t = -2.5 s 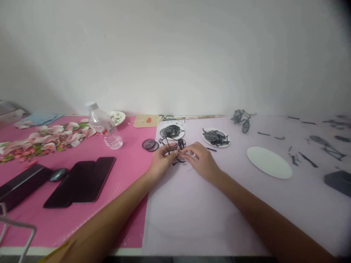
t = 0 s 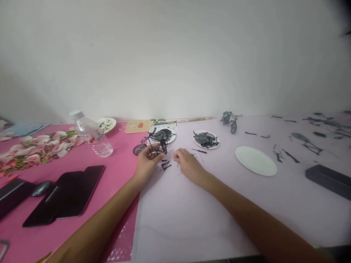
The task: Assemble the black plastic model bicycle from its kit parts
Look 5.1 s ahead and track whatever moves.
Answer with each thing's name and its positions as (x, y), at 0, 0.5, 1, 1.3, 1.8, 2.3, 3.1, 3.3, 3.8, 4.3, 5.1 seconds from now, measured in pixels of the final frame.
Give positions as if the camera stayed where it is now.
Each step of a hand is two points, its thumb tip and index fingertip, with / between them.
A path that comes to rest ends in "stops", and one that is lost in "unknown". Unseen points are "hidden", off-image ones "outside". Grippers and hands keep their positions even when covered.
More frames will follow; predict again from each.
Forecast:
black model bicycle frame: (158, 146) (158, 146) (160, 149) (162, 150) (163, 150) (163, 151) (163, 151) (163, 151) stops
left hand: (165, 154)/(159, 145) (166, 154)/(159, 145) (168, 155)/(161, 146) (171, 158)/(164, 148) (171, 158)/(165, 148) (171, 158)/(165, 148) (172, 158)/(165, 148) stops
right hand: (179, 158)/(175, 161) (176, 156)/(173, 159) (174, 156)/(172, 157) (175, 156)/(172, 158) (173, 157)/(172, 158) (171, 157)/(173, 159) (172, 157)/(174, 160) (174, 156)/(177, 161) stops

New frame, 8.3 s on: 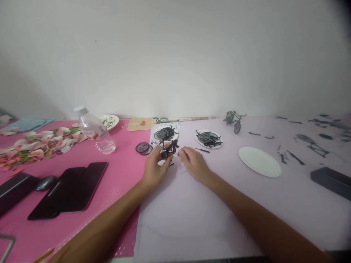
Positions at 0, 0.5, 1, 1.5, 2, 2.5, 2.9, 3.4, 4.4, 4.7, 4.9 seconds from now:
black model bicycle frame: (169, 148) (143, 132) (136, 131) (148, 137) (167, 150) (169, 150) (170, 150) (173, 148) (170, 148) (168, 150) (168, 150)
left hand: (172, 155)/(170, 144) (153, 140)/(146, 132) (146, 137)/(139, 130) (158, 144)/(152, 136) (173, 155)/(168, 146) (173, 157)/(171, 147) (173, 157)/(173, 149) (171, 158)/(174, 150) (171, 156)/(171, 145) (173, 156)/(168, 143) (174, 157)/(168, 144)
right hand: (181, 151)/(182, 158) (203, 137)/(201, 135) (197, 140)/(195, 138) (187, 148)/(184, 151) (177, 155)/(177, 156) (178, 155)/(180, 160) (178, 154)/(179, 162) (178, 155)/(178, 158) (177, 158)/(179, 149) (180, 152)/(178, 148) (178, 153)/(178, 151)

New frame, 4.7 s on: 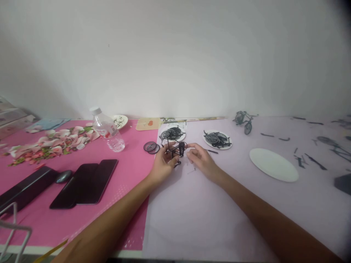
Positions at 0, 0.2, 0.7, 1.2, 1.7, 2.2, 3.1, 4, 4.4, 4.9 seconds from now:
black model bicycle frame: (175, 150) (176, 149) (176, 150) (181, 146) (177, 148) (176, 150) (174, 149) (175, 147) (177, 147) (178, 148)
left hand: (181, 156)/(175, 143) (182, 157)/(176, 143) (182, 157)/(177, 144) (177, 152)/(176, 149) (181, 155)/(180, 153) (176, 148)/(177, 153) (179, 152)/(174, 151) (180, 153)/(175, 150) (181, 156)/(178, 151) (181, 158)/(179, 153)
right hand: (187, 153)/(185, 148) (185, 153)/(185, 151) (184, 153)/(185, 155) (187, 152)/(190, 155) (184, 157)/(186, 158) (184, 157)/(182, 158) (182, 158)/(181, 157) (184, 158)/(182, 157) stops

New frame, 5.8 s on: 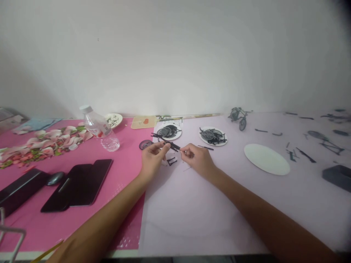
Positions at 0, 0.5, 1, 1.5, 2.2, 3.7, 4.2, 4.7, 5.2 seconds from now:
left hand: (170, 144)/(167, 146) (171, 145)/(169, 147) (169, 143)/(165, 144) (172, 146)/(167, 144) (177, 158)/(177, 153) (166, 143)/(162, 141) (167, 143)/(164, 141) (171, 146)/(167, 144) (176, 148)/(167, 144)
right hand: (183, 152)/(182, 152) (182, 154)/(178, 153) (183, 153)/(187, 156) (191, 157)/(196, 159) (180, 155)/(179, 151) (176, 165)/(174, 165) (177, 159)/(180, 158) (179, 155)/(179, 154) (179, 155)/(178, 155)

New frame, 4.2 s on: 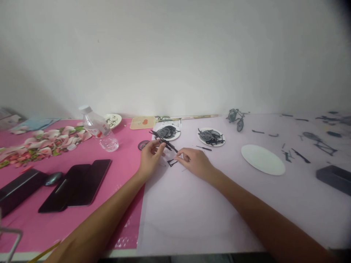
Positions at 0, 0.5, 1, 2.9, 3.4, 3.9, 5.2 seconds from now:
black model bicycle frame: (165, 142) (167, 144) (169, 145) (165, 144) (164, 144) (163, 143) (172, 143)
left hand: (165, 143)/(163, 141) (170, 146)/(166, 144) (175, 149)/(166, 145) (172, 150)/(164, 145) (171, 150)/(164, 145) (170, 148)/(163, 144) (174, 155)/(174, 150)

